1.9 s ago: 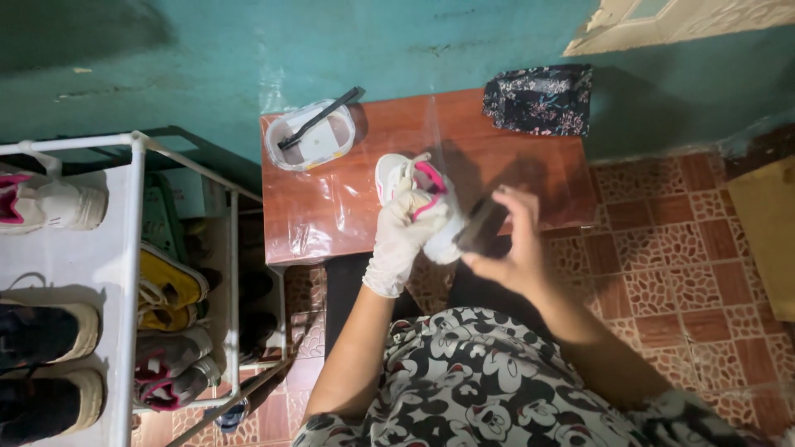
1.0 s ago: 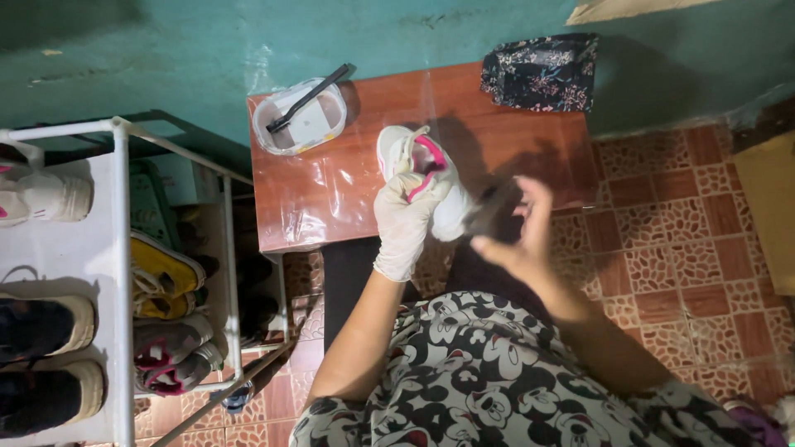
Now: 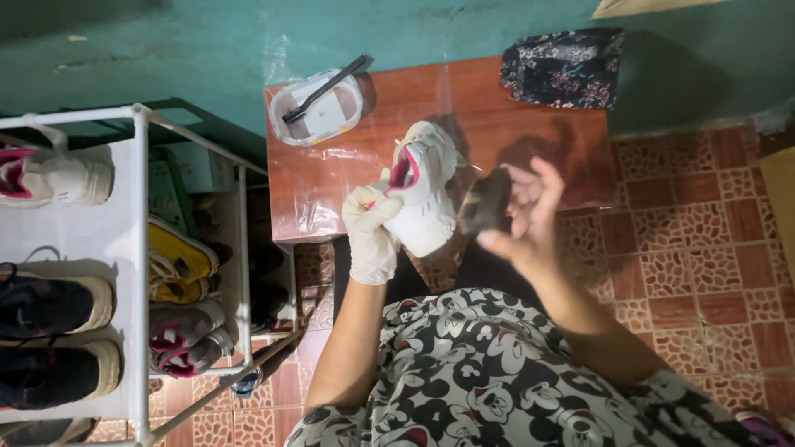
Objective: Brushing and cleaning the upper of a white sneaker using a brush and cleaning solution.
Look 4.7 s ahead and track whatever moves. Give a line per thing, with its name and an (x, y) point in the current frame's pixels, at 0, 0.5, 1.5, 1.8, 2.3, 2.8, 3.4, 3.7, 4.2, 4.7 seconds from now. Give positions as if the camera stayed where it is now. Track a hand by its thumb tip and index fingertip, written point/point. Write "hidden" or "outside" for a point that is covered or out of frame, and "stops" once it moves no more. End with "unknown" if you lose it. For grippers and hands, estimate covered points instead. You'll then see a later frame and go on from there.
white sneaker with pink trim: (422, 189) (432, 182) (428, 177) (423, 173) (426, 171) (425, 171) (420, 161) (409, 159) (418, 156) (429, 185)
wooden shoe brush: (486, 204) (498, 202) (487, 218) (487, 193) (488, 211) (477, 230) (572, 155) (561, 165) (507, 166) (489, 184)
left hand: (402, 199)/(375, 208) (427, 186)/(406, 195) (447, 170)/(430, 182) (447, 170)/(430, 178) (451, 170)/(434, 178) (436, 167)/(421, 177) (397, 138)/(383, 158) (361, 134)/(370, 133) (414, 156)/(404, 137) (470, 212)/(438, 160)
right hand: (471, 240)/(534, 160) (475, 243)/(539, 164) (468, 256)/(503, 189) (470, 235)/(513, 156) (469, 245)/(504, 180) (464, 267)/(487, 212) (592, 158)/(598, 140) (573, 177)/(605, 132) (476, 218)/(577, 129) (460, 232)/(536, 143)

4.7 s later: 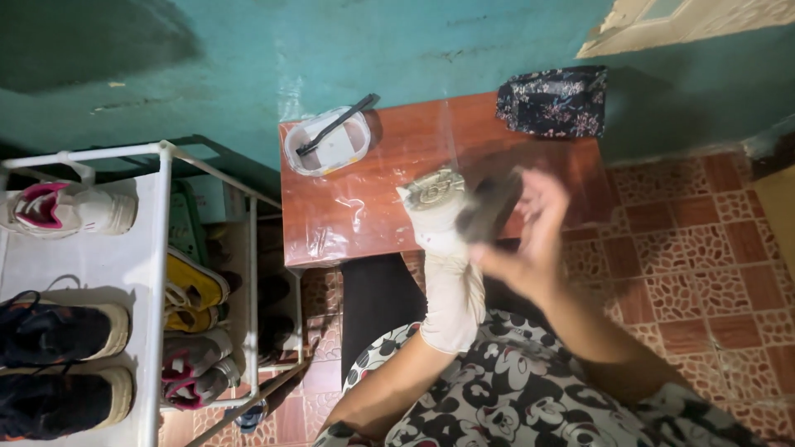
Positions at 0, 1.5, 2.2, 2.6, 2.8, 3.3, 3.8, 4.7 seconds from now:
wooden shoe brush: (489, 207) (492, 200) (486, 216) (494, 186) (492, 192) (483, 213) (485, 206) (485, 228)
left hand: (473, 233)/(442, 187) (475, 239)/(450, 213) (476, 231)/(453, 204) (472, 236)/(446, 212) (470, 243)/(445, 221) (468, 234)/(443, 215) (465, 237)/(446, 216) (485, 221)/(460, 199)
right hand: (465, 252)/(530, 170) (487, 235)/(532, 154) (468, 268)/(525, 171) (478, 212)/(535, 144) (476, 234)/(535, 148) (461, 259)/(523, 171) (469, 239)/(526, 168) (454, 272)/(525, 200)

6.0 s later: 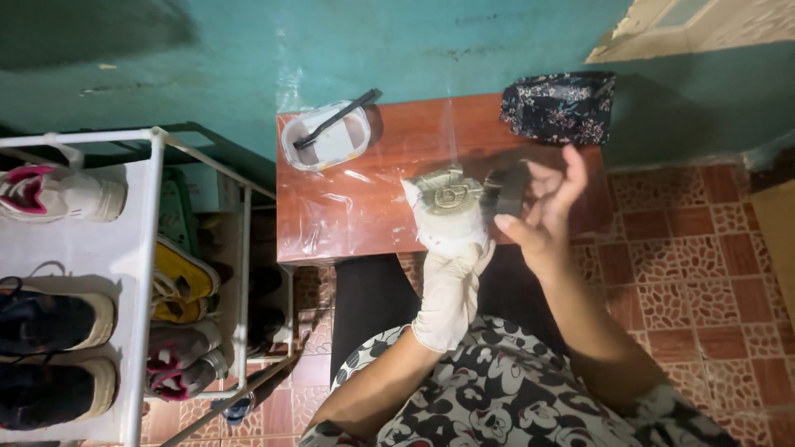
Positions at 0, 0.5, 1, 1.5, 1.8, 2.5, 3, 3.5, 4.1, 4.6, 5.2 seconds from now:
white sneaker with pink trim: (448, 211) (447, 209) (447, 205) (452, 199) (454, 199) (456, 199) (468, 204) (434, 224) (424, 230) stops
wooden shoe brush: (507, 194) (510, 221) (487, 237) (503, 225) (503, 227) (523, 211) (584, 171) (497, 201) (489, 195) (484, 181) (476, 182)
left hand: (484, 235)/(460, 217) (498, 242)/(480, 225) (502, 239)/(483, 223) (509, 234)/(489, 217) (505, 233)/(484, 217) (505, 236)/(483, 220) (502, 224)/(478, 201) (448, 259)/(439, 231) (424, 278)/(426, 243) (419, 272)/(421, 245) (422, 268)/(424, 242)
right hand: (495, 217)/(569, 151) (478, 240)/(548, 197) (448, 259)/(515, 230) (458, 246)/(543, 200) (460, 250)/(540, 206) (480, 230)/(566, 191) (636, 171)/(608, 156) (474, 226)/(545, 169) (468, 216)/(540, 166) (460, 203)/(522, 152) (453, 205)/(512, 147)

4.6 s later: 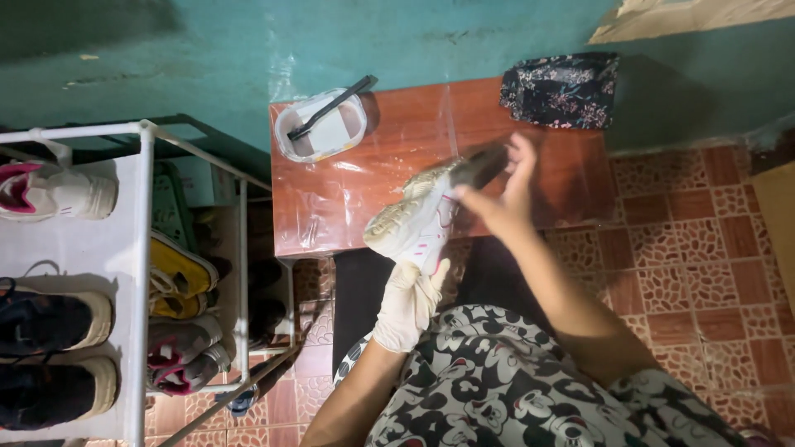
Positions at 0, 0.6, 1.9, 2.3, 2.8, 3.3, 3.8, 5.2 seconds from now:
wooden shoe brush: (481, 168) (472, 169) (488, 159) (481, 167) (477, 171) (485, 163) (491, 158) (503, 155)
left hand: (416, 264)/(418, 235) (419, 260)/(420, 232) (426, 262)/(425, 241) (426, 260)/(426, 237) (418, 260)/(420, 237) (417, 260)/(420, 236) (415, 258)/(418, 239) (398, 244)/(400, 226)
right hand: (456, 191)/(519, 136) (449, 194)/(509, 131) (471, 175)/(519, 122) (455, 188)/(502, 129) (453, 192)/(493, 134) (464, 175)/(504, 131) (470, 164)/(506, 126) (482, 167)/(533, 121)

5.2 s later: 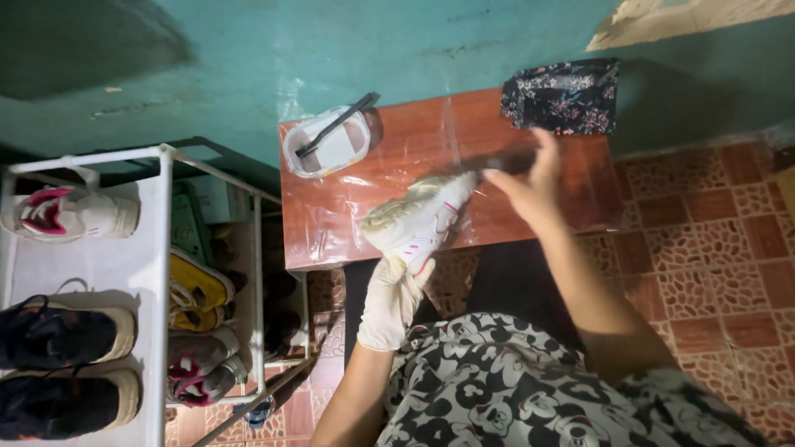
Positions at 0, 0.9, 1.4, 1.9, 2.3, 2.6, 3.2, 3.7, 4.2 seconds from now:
white sneaker with pink trim: (420, 220) (417, 177) (417, 181) (428, 179) (425, 174) (428, 174) (427, 169) (428, 177) (422, 176)
wooden shoe brush: (507, 161) (566, 195) (518, 201) (444, 197) (448, 223) (449, 224) (446, 227) (446, 203) (438, 209)
left hand: (403, 251)/(406, 234) (412, 228)/(404, 212) (432, 238)/(405, 198) (442, 258)/(415, 192) (442, 230)/(421, 193) (442, 237)/(423, 196) (441, 252)/(427, 206) (436, 258)/(426, 219) (433, 250)/(424, 214)
right hand: (486, 173)/(536, 126) (544, 216)/(613, 158) (502, 232)/(561, 157) (451, 237)/(447, 168) (466, 256)/(435, 207) (471, 261)/(438, 212) (460, 256)/(426, 207) (456, 239)/(440, 179) (450, 247)/(432, 183)

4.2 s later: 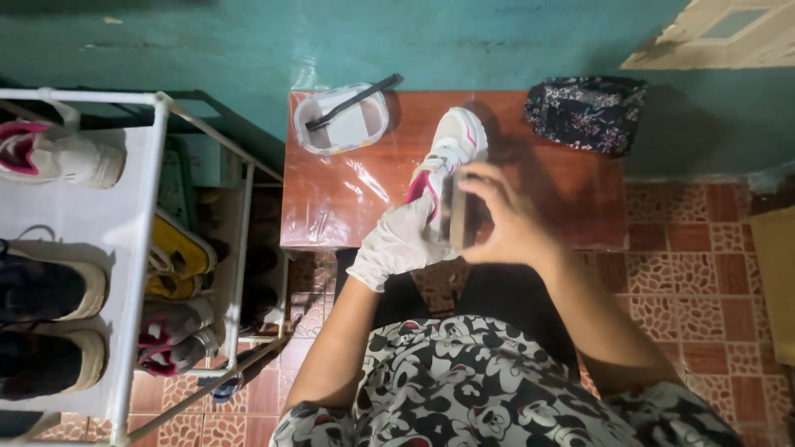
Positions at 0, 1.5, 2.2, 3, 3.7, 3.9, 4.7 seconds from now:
white sneaker with pink trim: (443, 174) (441, 186) (440, 188) (435, 196) stops
wooden shoe brush: (460, 211) (482, 174) (484, 186) (477, 198) (484, 210) (495, 201) (498, 191)
left hand: (446, 251)/(438, 214) (454, 239)/(432, 213) (437, 241)/(417, 224) (421, 248)/(393, 190) (413, 236)/(406, 197) (413, 235)/(405, 200) (416, 242)/(406, 194)
right hand: (464, 251)/(459, 184) (487, 215)/(478, 153) (486, 229)/(485, 161) (455, 233)/(480, 177) (469, 247)/(488, 202) (478, 235)/(505, 184) (477, 223)/(512, 168)

